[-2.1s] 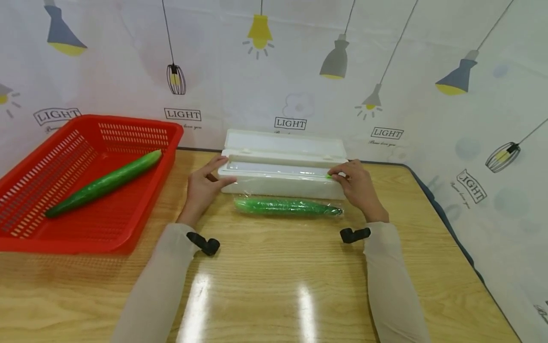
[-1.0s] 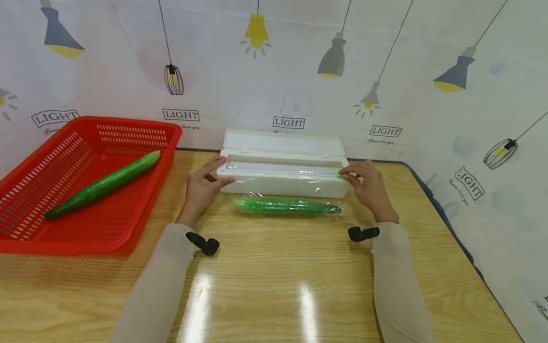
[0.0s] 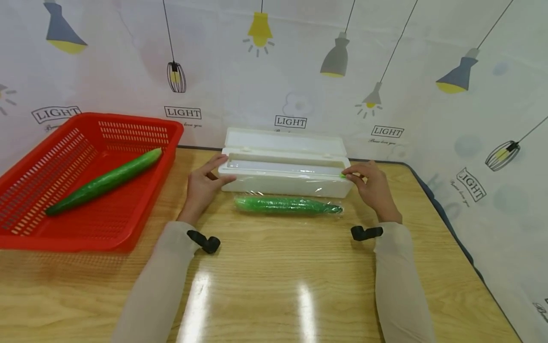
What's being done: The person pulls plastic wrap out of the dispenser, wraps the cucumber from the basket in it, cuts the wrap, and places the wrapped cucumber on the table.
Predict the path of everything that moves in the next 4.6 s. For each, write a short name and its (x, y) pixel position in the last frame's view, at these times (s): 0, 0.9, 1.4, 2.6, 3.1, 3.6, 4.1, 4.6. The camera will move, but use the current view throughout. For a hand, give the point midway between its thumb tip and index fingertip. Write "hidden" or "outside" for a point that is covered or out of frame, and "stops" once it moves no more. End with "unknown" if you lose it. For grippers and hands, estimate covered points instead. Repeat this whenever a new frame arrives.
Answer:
left hand: (234, 165) (234, 165) (234, 166) (234, 165) (219, 159) (224, 190) (235, 200) (240, 200)
right hand: (343, 174) (344, 174) (346, 175) (340, 171) (345, 163) (348, 206) (335, 205) (336, 202)

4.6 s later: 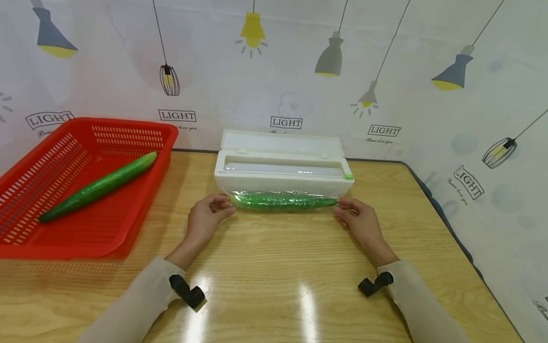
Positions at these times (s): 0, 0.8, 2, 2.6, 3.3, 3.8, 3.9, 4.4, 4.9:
green cucumber: (283, 201) (283, 208) (280, 257) (279, 260) (280, 261) stops
clear plastic wrap sheet: (283, 197) (283, 205) (280, 253) (279, 256) (280, 258) (280, 259) (280, 259) (280, 261) (279, 263)
left hand: (236, 202) (235, 204) (221, 246) (221, 248) stops
right hand: (334, 203) (334, 211) (341, 259) (342, 260) (340, 255) (340, 259) (339, 261) (337, 262) (336, 266)

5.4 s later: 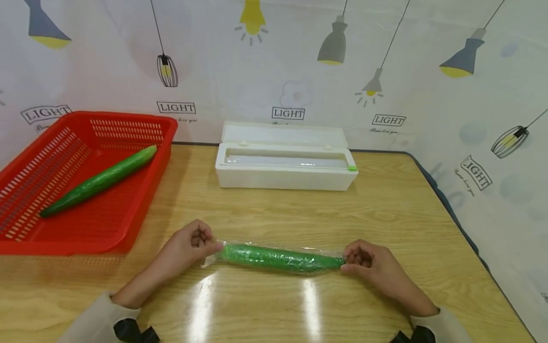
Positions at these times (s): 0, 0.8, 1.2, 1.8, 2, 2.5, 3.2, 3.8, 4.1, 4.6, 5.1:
green cucumber: (283, 259) (280, 260) (281, 258) (280, 252) (278, 250) (278, 243) (281, 236) stops
clear plastic wrap sheet: (283, 258) (280, 259) (281, 258) (280, 252) (278, 250) (278, 243) (281, 236) stops
left hand: (222, 240) (227, 251) (227, 250) (231, 243) (234, 248) (234, 240) (234, 227) (236, 222) stops
right hand: (340, 257) (335, 259) (334, 257) (336, 254) (336, 253) (333, 242) (329, 236) (334, 231) stops

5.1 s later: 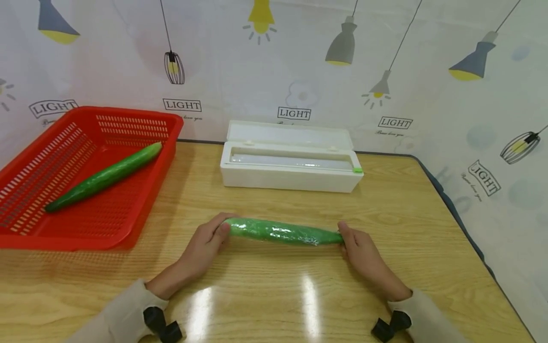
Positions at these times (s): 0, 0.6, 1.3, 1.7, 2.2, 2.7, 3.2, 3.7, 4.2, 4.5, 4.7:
left hand: (240, 220) (228, 222) (228, 224) (237, 222) (240, 222) (229, 219) (237, 218) (238, 217) (236, 213) stops
right hand: (341, 233) (327, 224) (325, 231) (330, 224) (330, 225) (324, 229) (332, 230) (331, 229) (331, 226) (335, 222) (340, 225)

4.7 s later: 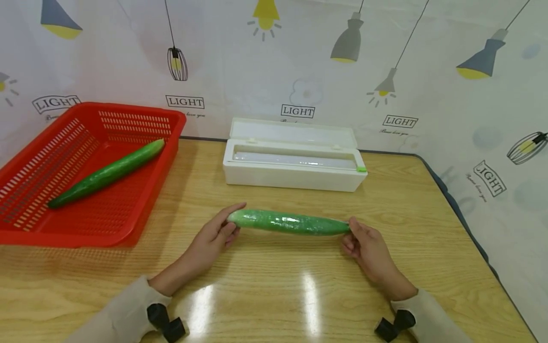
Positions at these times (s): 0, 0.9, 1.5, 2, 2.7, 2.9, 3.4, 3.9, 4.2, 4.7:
green cucumber: (289, 223) (288, 214) (301, 215) (314, 220) (348, 218) (354, 213) (357, 206) (362, 200) (364, 198) (367, 193)
clear plastic wrap sheet: (289, 223) (288, 214) (301, 215) (314, 220) (348, 218) (354, 213) (357, 206) (362, 200) (364, 198) (367, 193)
left hand: (243, 211) (233, 206) (249, 218) (271, 229) (316, 244) (326, 242) (338, 233) (349, 230) (356, 229) (362, 228)
right hand: (344, 225) (341, 214) (352, 208) (364, 204) (379, 198) (375, 198) (362, 199) (360, 200) (363, 200) (369, 198)

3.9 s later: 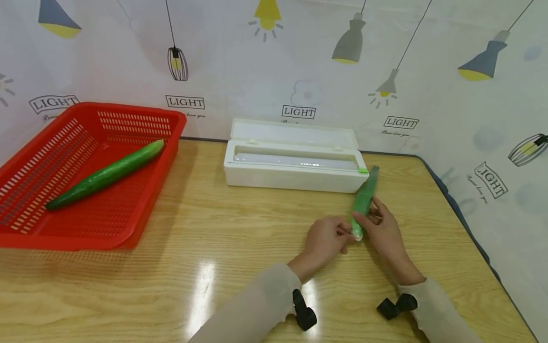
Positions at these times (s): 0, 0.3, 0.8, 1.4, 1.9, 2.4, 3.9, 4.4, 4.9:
green cucumber: (364, 201) (366, 199) (369, 194) (371, 190) (373, 192) (375, 188) (380, 192) stops
clear plastic wrap sheet: (364, 201) (366, 199) (369, 194) (371, 190) (373, 192) (375, 188) (380, 192) stops
left hand: (351, 231) (358, 231) (364, 229) (360, 230) (327, 230) (283, 201) (251, 155) (250, 152) (250, 147)
right hand: (362, 201) (365, 201) (371, 200) (369, 196) (371, 199) (372, 198) (345, 168) (346, 163) (349, 153)

